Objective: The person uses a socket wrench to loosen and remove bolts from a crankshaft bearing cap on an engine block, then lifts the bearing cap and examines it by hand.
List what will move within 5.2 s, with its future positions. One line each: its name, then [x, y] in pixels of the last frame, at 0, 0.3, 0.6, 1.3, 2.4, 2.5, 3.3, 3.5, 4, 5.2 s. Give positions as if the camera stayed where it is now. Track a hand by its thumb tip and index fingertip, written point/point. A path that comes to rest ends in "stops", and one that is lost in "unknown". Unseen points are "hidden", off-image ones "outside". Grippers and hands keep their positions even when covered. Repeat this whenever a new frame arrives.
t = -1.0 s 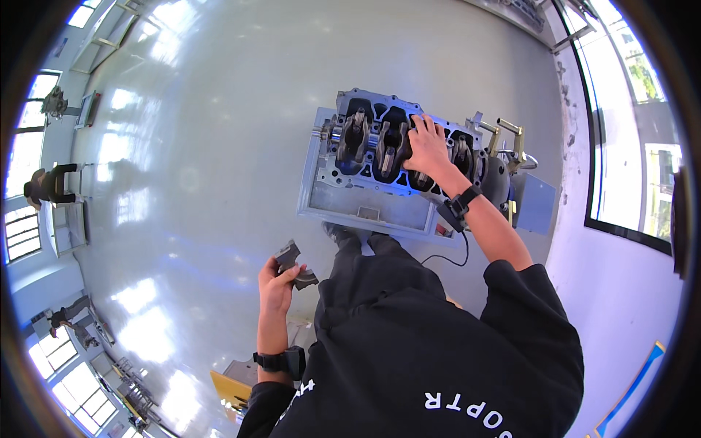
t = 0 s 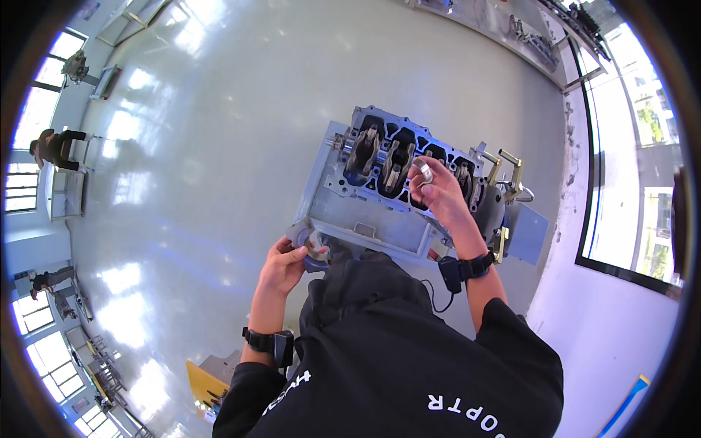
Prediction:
gray metal crankshaft bearing cap: [310, 245] [321, 236] [329, 229] [282, 245] [257, 257] [258, 260] [254, 267] [253, 265] [261, 253] [184, 403]
curved silver bearing shell: [425, 173] [403, 200] [392, 233] [275, 238] [263, 260] [258, 261] hidden hidden hidden hidden
left hand: [302, 246]/[305, 230] [318, 235]/[323, 220] [318, 230]/[328, 213] [266, 253]/[284, 224] [246, 259]/[253, 238] [245, 261]/[255, 234] [241, 269]/[257, 235] [239, 271]/[259, 237] [258, 258]/[272, 221] [183, 403]/[179, 391]
right hand: [423, 188]/[418, 159] [415, 205]/[396, 184] [386, 219]/[373, 215] [278, 238]/[273, 215] [259, 252]/[265, 239] [256, 258]/[260, 244] [250, 262]/[257, 249] [255, 260]/[260, 251] [286, 268]/[282, 265] [185, 402]/[169, 399]

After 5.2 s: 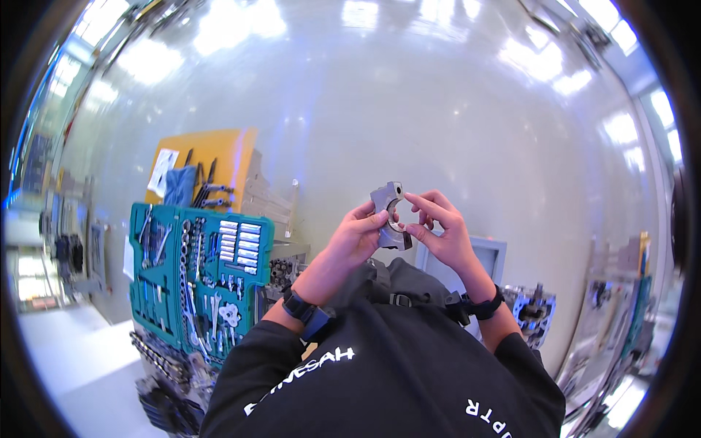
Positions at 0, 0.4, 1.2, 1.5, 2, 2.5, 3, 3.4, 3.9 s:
gray metal crankshaft bearing cap: [388, 216] [289, 173] [261, 43] [221, 63] [195, 104] [232, 110] [213, 114] [202, 127] [193, 154]
left hand: [380, 210]/[391, 197] [282, 169]/[292, 160] [256, 39]/[259, 41] [217, 64]/[220, 64] [194, 102]/[195, 104] [232, 107]/[232, 116] [212, 113]/[215, 121] [198, 127]/[202, 133] [195, 152]/[191, 156]
right hand: [410, 226]/[407, 193] [308, 176]/[295, 150] [274, 41]/[263, 36] [231, 54]/[218, 53] [183, 90]/[182, 96] [200, 166]/[200, 171] [201, 168]/[199, 173] [187, 155]/[183, 164] [172, 137]/[170, 142]

